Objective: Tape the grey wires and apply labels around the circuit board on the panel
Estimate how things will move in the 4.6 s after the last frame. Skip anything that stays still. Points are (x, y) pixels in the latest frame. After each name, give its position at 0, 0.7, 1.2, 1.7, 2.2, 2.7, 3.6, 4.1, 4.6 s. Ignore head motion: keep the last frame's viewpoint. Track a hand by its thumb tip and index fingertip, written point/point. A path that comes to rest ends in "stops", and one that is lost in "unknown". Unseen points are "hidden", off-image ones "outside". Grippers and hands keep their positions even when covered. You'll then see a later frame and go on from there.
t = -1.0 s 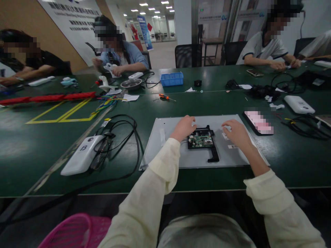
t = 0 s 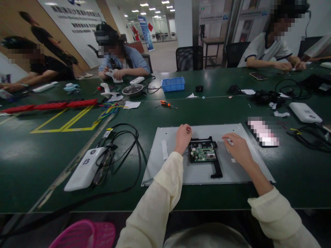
small white tape piece: (188, 130) (189, 131) (189, 131) (189, 131) (189, 131) (189, 131) (194, 128) (217, 126) (217, 127)
left hand: (190, 131)/(192, 130) (197, 144)/(196, 134) stops
right hand: (225, 141)/(222, 140) (229, 138)/(225, 133) (229, 140)/(224, 135) (224, 142)/(221, 135) (228, 145)/(225, 141) (221, 139)/(220, 136) (198, 131)/(197, 132) (224, 131)/(221, 129) (232, 143)/(227, 139)

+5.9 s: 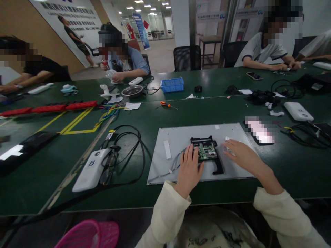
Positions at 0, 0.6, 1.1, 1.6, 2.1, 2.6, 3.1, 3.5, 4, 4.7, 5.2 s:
small white tape piece: (217, 127) (216, 127) (216, 127) (216, 127) (211, 126) (203, 137) stops
short white tape strip: (228, 138) (228, 138) (228, 138) (228, 138) (228, 138) (228, 138) (228, 138) (229, 139) (230, 140) (221, 149) (220, 152)
left hand: (202, 163)/(199, 149) (202, 145)/(201, 132) (193, 139)/(196, 136) (195, 141)/(197, 137) (194, 141)/(196, 138) (193, 141)/(196, 140) (193, 141)/(196, 140) (193, 140)/(196, 137) (198, 142)/(202, 139) (212, 163)/(215, 152) (214, 164)/(219, 155)
right hand: (226, 151)/(221, 144) (218, 130)/(218, 129) (218, 130)/(217, 129) (218, 129)/(217, 129) (213, 129)/(211, 128) (206, 139)/(204, 141) (206, 140)/(204, 141) (214, 136)/(209, 134) (230, 141)/(227, 137) (224, 149)/(222, 149) (221, 152)/(218, 152)

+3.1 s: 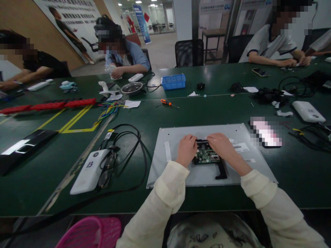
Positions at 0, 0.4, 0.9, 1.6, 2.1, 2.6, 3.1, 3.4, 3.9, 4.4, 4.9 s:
long white tape strip: (168, 151) (168, 151) (168, 151) (168, 151) (168, 151) (168, 151) (168, 151) (169, 150) (171, 151) (186, 167) (181, 164)
short white tape strip: (232, 141) (233, 141) (234, 141) (225, 152) (224, 156) stops
left hand: (195, 142)/(198, 141) (195, 141)/(198, 138) (201, 145)/(205, 141) (216, 167)/(219, 155) (217, 168)/(223, 158) (218, 169)/(224, 158) (171, 153)/(174, 143) (167, 150)/(169, 140) (167, 145)/(168, 144) (179, 159)/(180, 158) (177, 166)/(179, 158)
right hand: (209, 141)/(207, 142) (218, 138)/(212, 135) (234, 143)/(231, 138) (228, 153)/(226, 152) (225, 155)/(222, 154) (227, 158)/(223, 157) (227, 157)/(223, 154) (219, 165)/(213, 161) (220, 167)/(213, 163) (198, 185)/(189, 173) (189, 193)/(183, 178)

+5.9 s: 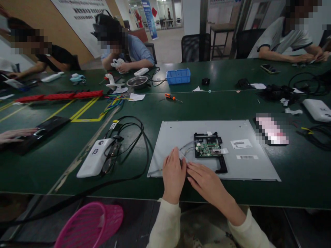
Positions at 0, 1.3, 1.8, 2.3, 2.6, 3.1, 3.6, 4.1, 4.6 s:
long white tape strip: (181, 155) (163, 135) (163, 139) (163, 142) stops
small white tape piece: (209, 133) (209, 133) (209, 133) (209, 133) (209, 133) (209, 133) (209, 131) (223, 126) (223, 126)
short white tape strip: (224, 151) (224, 151) (224, 151) (225, 150) (233, 144) stops
left hand: (182, 159)/(179, 149) (162, 144)/(167, 139) (173, 152)/(173, 150) (207, 138)/(207, 138) (204, 139)/(207, 133) (202, 139)/(202, 131) (201, 140)/(202, 135) (201, 139)/(202, 135) (196, 138)/(201, 132)
right hand: (191, 178)/(184, 170) (198, 175)/(190, 172) (234, 152)/(229, 144) (227, 151)/(224, 149) (236, 145)/(236, 145) (214, 136)/(212, 131) (212, 131)/(209, 130) (230, 127)/(222, 124) (214, 132)/(210, 130)

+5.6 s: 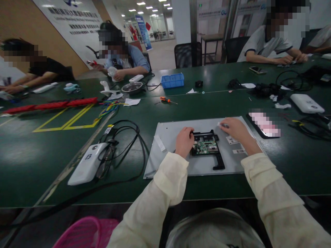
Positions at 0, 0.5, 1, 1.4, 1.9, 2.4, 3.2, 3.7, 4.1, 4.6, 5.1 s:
small white tape piece: (219, 124) (218, 120) (207, 131) stops
short white tape strip: (231, 139) (231, 139) hidden hidden hidden hidden (232, 136) (228, 141) (221, 143) (220, 145) (220, 146)
left hand: (191, 134)/(195, 131) (191, 134)/(195, 131) (191, 135)/(195, 132) (191, 134)/(196, 132) (192, 134)/(196, 132) (192, 134)/(196, 131) (212, 143)/(215, 140) (211, 145)/(215, 142) (211, 145)/(215, 142) (214, 147)/(220, 143) (216, 151)/(222, 149)
right hand: (221, 127)/(220, 125) (219, 122)/(218, 122) (211, 132)/(208, 133) (210, 133)/(207, 134) (210, 133)/(207, 134) (213, 130)/(209, 130) (235, 138)/(232, 134) (231, 140)/(228, 140) (222, 143)/(220, 141) (222, 146)/(216, 137) (223, 147)/(217, 135)

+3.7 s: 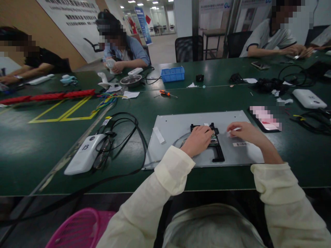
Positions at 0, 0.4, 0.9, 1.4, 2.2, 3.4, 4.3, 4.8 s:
long white tape strip: (159, 135) (159, 135) (159, 135) (159, 135) (159, 135) (160, 135) (176, 149) (178, 150)
short white tape strip: (228, 134) (221, 136) (219, 137) (219, 139) (222, 141) stops
left hand: (210, 137)/(214, 135) (210, 138)/(214, 135) (213, 139)/(219, 136) (215, 144)/(221, 141) (216, 144)/(220, 141) (160, 125)/(161, 125) (172, 138)/(172, 139) (173, 147)/(177, 144)
right hand: (230, 133)/(227, 133) (222, 136)/(219, 134) (221, 138)/(216, 130) (222, 139)/(216, 128) (226, 135)/(224, 135) (227, 129)/(224, 128) (193, 159)/(184, 148) (187, 172)/(180, 159)

